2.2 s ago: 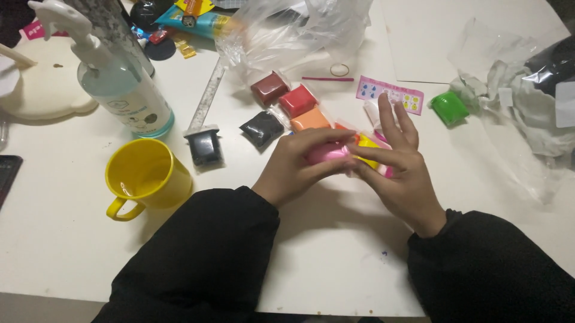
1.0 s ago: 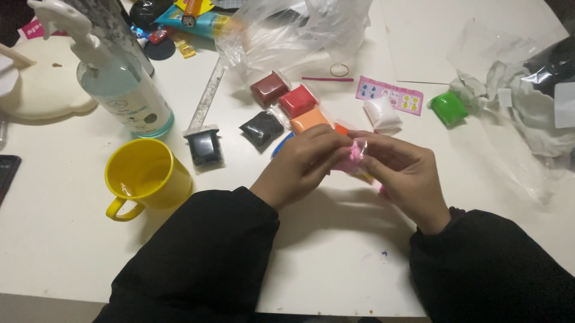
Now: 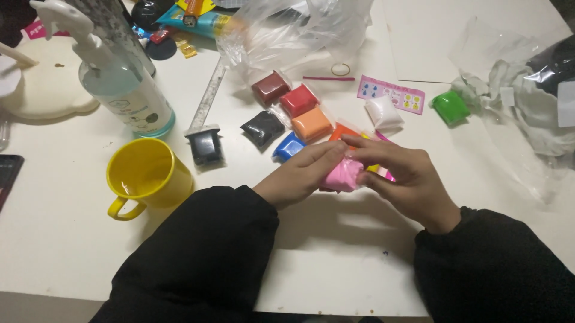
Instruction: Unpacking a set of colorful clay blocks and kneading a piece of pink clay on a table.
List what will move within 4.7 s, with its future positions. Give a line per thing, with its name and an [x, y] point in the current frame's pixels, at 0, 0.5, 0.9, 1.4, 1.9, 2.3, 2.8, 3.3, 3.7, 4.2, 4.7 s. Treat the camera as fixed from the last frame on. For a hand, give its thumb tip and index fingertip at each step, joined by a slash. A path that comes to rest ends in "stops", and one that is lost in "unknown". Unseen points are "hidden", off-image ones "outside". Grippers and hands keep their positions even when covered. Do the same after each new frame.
light pink clay packet: [343, 175] [350, 177] [342, 167] [275, 110] [294, 125] [335, 147] [351, 163] [347, 161] [350, 164] [351, 158] [367, 175]
larger piece of pink clay: hidden [365, 166] [418, 135] [343, 139] stops
left hand: [342, 143]/[354, 167] [353, 145]/[362, 176] [341, 135]/[350, 167] [291, 103]/[274, 106] [326, 117]/[310, 97] [342, 134]/[346, 131] [346, 142]/[349, 139] [341, 143]/[344, 141] [344, 150]/[346, 144] [344, 141]/[345, 141] [357, 160]/[349, 164]
right hand: [355, 177]/[349, 155] [360, 171]/[357, 165] [415, 139]/[403, 137] [354, 135]/[357, 118] [356, 128]/[350, 122] [356, 150]/[355, 154] [373, 139]/[368, 143] [359, 147]/[357, 139] [356, 150]/[351, 145] [370, 140]/[360, 137] [374, 140]/[367, 147]

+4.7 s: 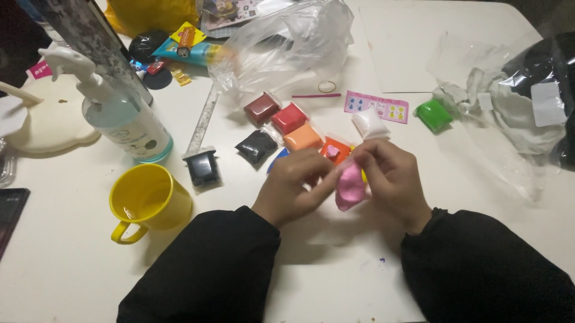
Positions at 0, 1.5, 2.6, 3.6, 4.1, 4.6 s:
light pink clay packet: [350, 186] [420, 146] [425, 144] stops
larger piece of pink clay: [332, 151] [332, 151] [339, 152] [344, 155] [334, 153] [337, 166]
left hand: [342, 172]/[335, 176] [315, 157]/[318, 146] [335, 165]/[338, 145] [341, 168]/[344, 147] [340, 161]/[339, 147] [343, 168]/[342, 182]
right hand: [358, 153]/[352, 159] [426, 121]/[434, 107] [344, 151]/[340, 152] [344, 161]/[347, 139] [350, 156]/[343, 135] [346, 173]/[337, 156]

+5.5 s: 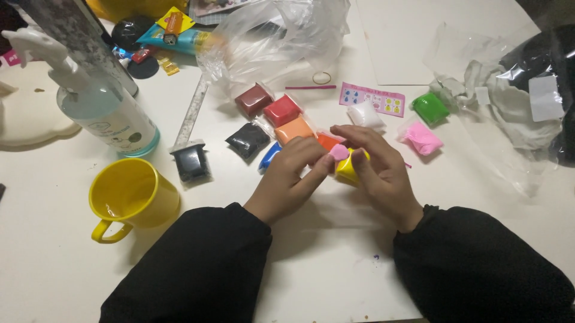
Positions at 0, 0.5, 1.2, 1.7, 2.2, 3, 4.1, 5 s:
left hand: [332, 158]/[333, 170] [327, 154]/[334, 173] [337, 164]/[332, 163] [333, 158]/[330, 162] [327, 153]/[328, 156] [329, 155]/[333, 144] [336, 164]/[341, 132] [318, 146]/[324, 138]
right hand: [355, 153]/[334, 134] [341, 158]/[338, 149] [342, 158]/[338, 146] [337, 163]/[336, 141] [342, 154]/[340, 135] [334, 161]/[342, 143] [341, 157]/[346, 141] [342, 152]/[351, 134]

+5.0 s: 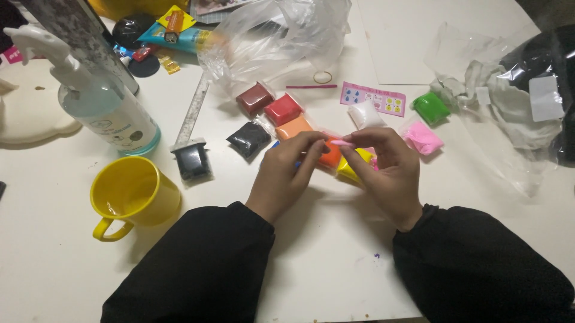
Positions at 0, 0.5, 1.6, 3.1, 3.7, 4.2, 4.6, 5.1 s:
larger piece of pink clay: [341, 143] [358, 137] [356, 146] [360, 138] [354, 146] [358, 138] [367, 128] [366, 132]
smaller piece of pink clay: hidden hidden [318, 138] hidden [325, 151] hidden hidden hidden
left hand: [320, 145]/[326, 137] [316, 142]/[327, 131] [319, 143]/[323, 115] [326, 148]/[320, 165] [332, 155]/[332, 141] [330, 151]/[329, 148] [316, 143]/[331, 128] [331, 155]/[328, 144]
right hand: [344, 150]/[353, 133] [356, 139]/[347, 123] [350, 145]/[348, 141] [363, 136]/[347, 137] [346, 146]/[350, 139] [357, 135]/[349, 136] [371, 131]/[360, 114] [370, 129]/[354, 143]

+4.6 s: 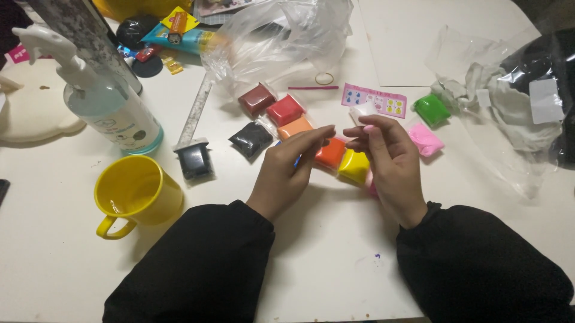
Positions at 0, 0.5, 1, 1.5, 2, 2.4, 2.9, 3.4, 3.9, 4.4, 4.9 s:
larger piece of pink clay: [368, 129] [367, 133] [354, 141] [366, 137] [360, 133] [361, 143] [358, 141] [356, 137] [359, 139] [374, 139] [364, 144]
smaller piece of pink clay: hidden hidden hidden hidden hidden hidden [306, 159] [307, 143] [323, 153] hidden hidden
left hand: [318, 143]/[333, 129] [333, 156]/[330, 145] [334, 155]/[322, 167] [323, 146]/[327, 139] [335, 159]/[329, 149] [333, 155]/[314, 181] [305, 126]/[308, 174] [304, 125]/[314, 157] [333, 151]/[339, 147] [323, 142]/[321, 170] [315, 134]/[314, 133]
right hand: [373, 132]/[362, 115] [372, 130]/[356, 144] [345, 145]/[347, 132] [370, 132]/[350, 138] [360, 133]/[349, 125] [372, 131]/[350, 158] [362, 135]/[346, 143] [352, 140]/[350, 131] [357, 139]/[356, 141] [388, 129]/[365, 152] [356, 142]/[356, 137]

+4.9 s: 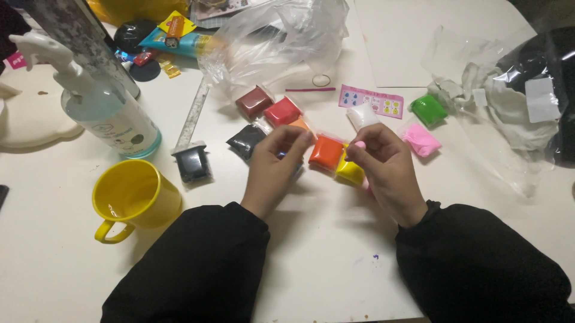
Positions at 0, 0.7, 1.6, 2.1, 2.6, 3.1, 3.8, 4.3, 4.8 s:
larger piece of pink clay: [360, 145] [356, 135] [358, 140] [355, 139] [349, 138] [339, 155] [341, 155] [339, 154] hidden
smaller piece of pink clay: hidden hidden hidden [333, 176] [346, 184] [361, 194] hidden hidden hidden
left hand: [311, 136]/[310, 135] [306, 131]/[310, 163] [323, 144]/[320, 152] [333, 178]/[331, 169] [332, 161]/[334, 145] [341, 163]/[342, 142] [332, 156]/[345, 159] [347, 161]/[346, 147] [368, 151]/[378, 110]
right hand: [352, 143]/[352, 139] [354, 137]/[348, 124] [359, 135]/[348, 139] [355, 140]/[349, 129] [346, 138]/[343, 126] [335, 162]/[333, 156] [338, 163]/[336, 145] [347, 162]/[348, 131] [405, 168]/[375, 95]

